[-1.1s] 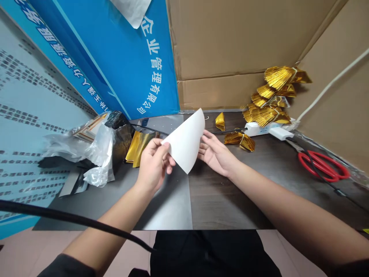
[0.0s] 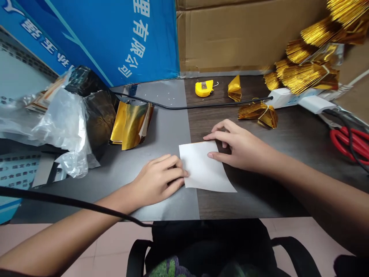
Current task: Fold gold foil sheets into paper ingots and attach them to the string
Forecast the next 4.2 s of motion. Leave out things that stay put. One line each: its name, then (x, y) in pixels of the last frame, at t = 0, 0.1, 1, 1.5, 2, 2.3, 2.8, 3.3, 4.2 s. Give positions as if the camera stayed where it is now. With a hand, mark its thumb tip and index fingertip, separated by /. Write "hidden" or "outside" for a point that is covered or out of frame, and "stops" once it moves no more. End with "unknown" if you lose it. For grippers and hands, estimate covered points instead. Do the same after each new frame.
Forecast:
gold foil sheet with white back: (205, 166) (203, 164) (200, 159) (199, 159) (199, 158) (198, 158) stops
left hand: (183, 177)/(188, 177) (184, 176)/(186, 177) (183, 167)/(175, 176) (183, 167)/(175, 176) (183, 163)/(173, 174) (183, 162)/(172, 172) (184, 173)/(184, 163) (184, 174)/(184, 160) (184, 173)/(182, 157)
right hand: (210, 153)/(205, 143) (211, 160)/(205, 153) (206, 160)/(208, 161) (205, 158)/(205, 158) (205, 156)/(203, 155) (206, 156)/(202, 155) (205, 155)/(197, 156) (205, 155)/(200, 157) (205, 154)/(202, 158)

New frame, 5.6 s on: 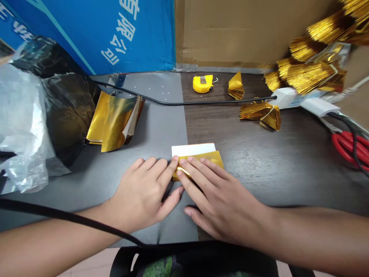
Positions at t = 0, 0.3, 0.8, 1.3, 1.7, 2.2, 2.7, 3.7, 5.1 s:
gold foil sheet with white back: (197, 161) (196, 161) (195, 161) (188, 156) (186, 162) (184, 169) (184, 170) (186, 169) (188, 177)
left hand: (178, 184)/(177, 161) (180, 185)/(178, 159) (179, 184)/(177, 158) (179, 187)/(173, 170) (176, 186)/(185, 170) (179, 190)/(186, 174) (183, 194)/(186, 174) (184, 195)/(188, 174) (182, 192)/(184, 170)
right hand: (184, 206)/(177, 171) (187, 205)/(181, 169) (188, 205)/(183, 169) (192, 194)/(183, 171) (195, 182)/(192, 182) (199, 189)/(199, 190) (194, 174)/(177, 159) (196, 164)/(189, 134) (209, 225)/(194, 189)

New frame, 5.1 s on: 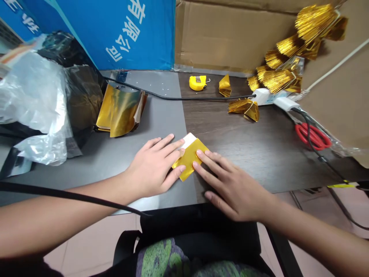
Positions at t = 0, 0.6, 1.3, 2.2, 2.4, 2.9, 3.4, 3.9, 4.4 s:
gold foil sheet with white back: (188, 156) (195, 164) (193, 165) (195, 172) stops
left hand: (183, 167)/(184, 152) (185, 169)/(179, 155) (179, 177)/(185, 174) (178, 195)/(187, 184) (176, 195)/(189, 186) (177, 190)/(189, 184) (176, 190)/(188, 183) (183, 203)/(189, 183) (184, 202)/(187, 181)
right hand: (206, 192)/(193, 166) (202, 172)/(197, 155) (207, 176)/(206, 173) (220, 184)/(204, 176) (214, 182)/(203, 173) (216, 180)/(202, 169) (217, 180)/(202, 174) stops

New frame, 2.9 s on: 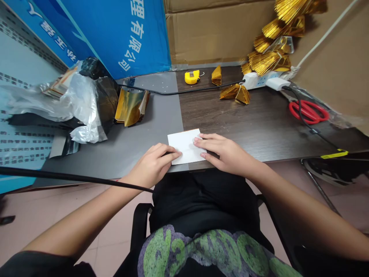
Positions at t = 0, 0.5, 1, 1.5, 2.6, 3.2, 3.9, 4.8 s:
left hand: (171, 158)/(181, 155) (171, 159)/(181, 155) (176, 169)/(182, 155) (177, 169)/(180, 154) (174, 175)/(179, 165) (180, 179)/(184, 164) (176, 171)/(178, 158) (175, 170)/(178, 152)
right hand: (204, 153)/(192, 145) (204, 152)/(193, 149) (204, 153)/(192, 150) (205, 154)/(193, 151) (197, 166)/(191, 156) (191, 170)/(186, 159) (192, 172)/(186, 156) (200, 172)/(184, 154)

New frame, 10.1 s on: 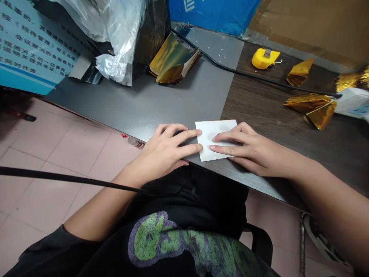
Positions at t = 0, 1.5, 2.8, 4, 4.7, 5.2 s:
gold foil sheet with white back: (217, 140) (218, 140) (220, 140) (222, 150) (229, 151) (230, 149)
right hand: (231, 155)/(208, 150) (232, 154)/(208, 151) (256, 150)/(244, 148) (242, 148)/(224, 149) (239, 155)/(230, 157) (237, 155)/(234, 152)

